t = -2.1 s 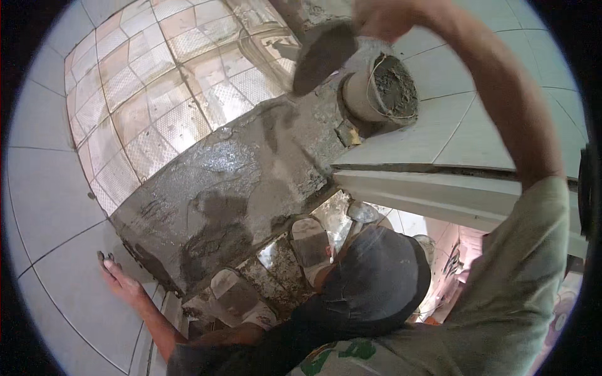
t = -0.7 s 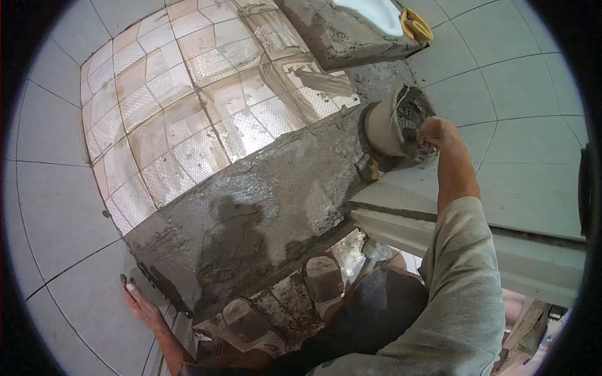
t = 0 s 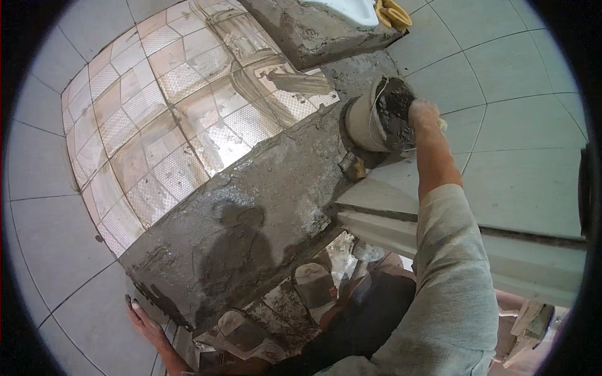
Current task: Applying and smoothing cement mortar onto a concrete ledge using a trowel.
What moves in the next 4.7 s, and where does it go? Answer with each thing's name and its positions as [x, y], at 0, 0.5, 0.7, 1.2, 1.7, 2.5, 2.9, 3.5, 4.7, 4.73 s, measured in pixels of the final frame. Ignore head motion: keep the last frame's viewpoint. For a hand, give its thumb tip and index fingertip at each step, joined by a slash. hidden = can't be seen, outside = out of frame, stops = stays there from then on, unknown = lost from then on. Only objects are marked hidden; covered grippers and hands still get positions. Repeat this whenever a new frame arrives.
trowel with wooden handle: [403, 113] [389, 126] [414, 126] [409, 128] [427, 88] [229, 256] [179, 274] [174, 286] [176, 267] [177, 268]
left hand: [134, 305]/[127, 297] [133, 307]/[128, 298] [133, 302]/[126, 293] [123, 305]/[118, 294] [120, 300]/[114, 290] [114, 307]/[108, 294] stops
right hand: [415, 112]/[416, 111] [395, 124]/[400, 120] [402, 133]/[403, 130] [429, 130]/[423, 131] [450, 106]/[457, 111] [258, 252]/[257, 243] [211, 279]/[201, 273] [210, 288]/[198, 280] [197, 281]/[203, 276] [199, 282]/[205, 277]

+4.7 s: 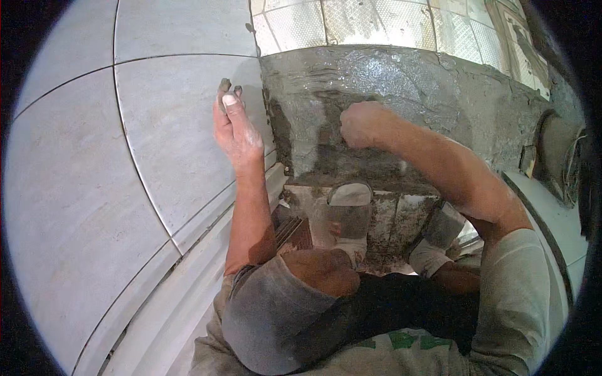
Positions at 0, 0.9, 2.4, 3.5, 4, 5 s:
trowel with wooden handle: [337, 103] [335, 116] [327, 89] [337, 127] [346, 109] [353, 96]
left hand: [225, 96]/[223, 83] [231, 94]/[227, 83] [239, 97]/[234, 83] [231, 94]/[225, 82] stops
right hand: [352, 133]/[360, 132] [349, 150]/[354, 147] [344, 86]/[361, 95] [346, 152]/[347, 147] [359, 138]/[363, 136] [373, 119]/[376, 121]

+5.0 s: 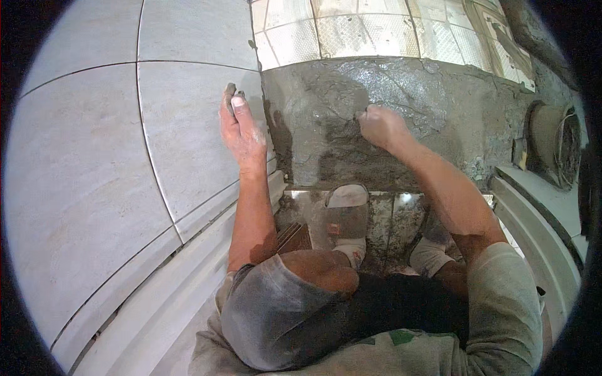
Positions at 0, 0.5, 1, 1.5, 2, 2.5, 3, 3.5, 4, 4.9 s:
trowel with wooden handle: [346, 105] [346, 115] [336, 106] [356, 108] [403, 112] [335, 121] [317, 132] [329, 138] [357, 124] [343, 144]
right hand: [366, 125]/[369, 128] [353, 135]/[358, 142] [343, 132]/[347, 133] [369, 137]/[370, 134] [400, 134]/[405, 136] [356, 150]/[354, 143] [340, 147]/[341, 143] [350, 165]/[351, 162] [376, 138]/[380, 140] [369, 148]/[379, 146]

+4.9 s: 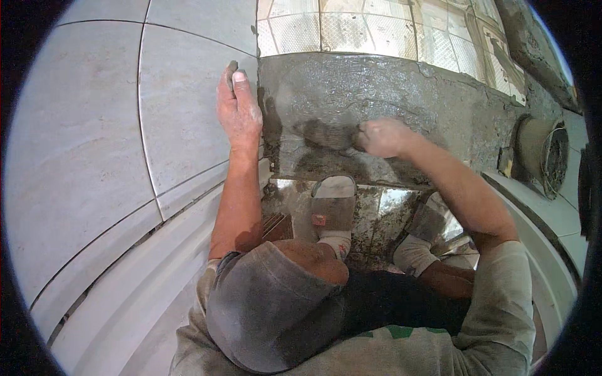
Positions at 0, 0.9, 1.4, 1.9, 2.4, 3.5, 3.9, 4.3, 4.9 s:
trowel with wooden handle: [337, 135] [323, 129] [396, 116] [446, 111] [483, 136] [542, 168] [531, 166] [530, 185] [572, 167]
left hand: [239, 75]/[234, 67] [232, 80]/[228, 70] [243, 74]/[239, 67] [242, 73]/[241, 68] [236, 78]/[236, 73] [252, 80]/[252, 73] [251, 81]/[250, 75] [254, 79]/[254, 72] [255, 79]/[255, 72]
right hand: [362, 141]/[372, 141] [339, 147]/[339, 148] [396, 141]/[396, 139] [463, 139]/[468, 139] [494, 165]/[497, 157] [522, 165]/[519, 170] [508, 168]/[503, 173] [507, 187]/[503, 193] [570, 167]/[566, 163]

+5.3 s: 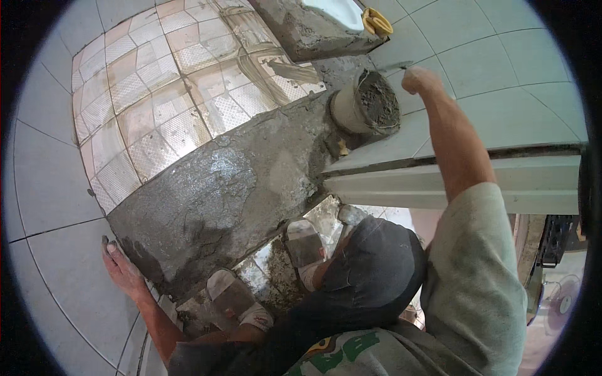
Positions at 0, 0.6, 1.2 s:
trowel with wooden handle: [397, 67] [380, 110] [368, 94]
right hand: [411, 86]/[411, 85] [406, 118]/[407, 120] [375, 113]/[375, 116]

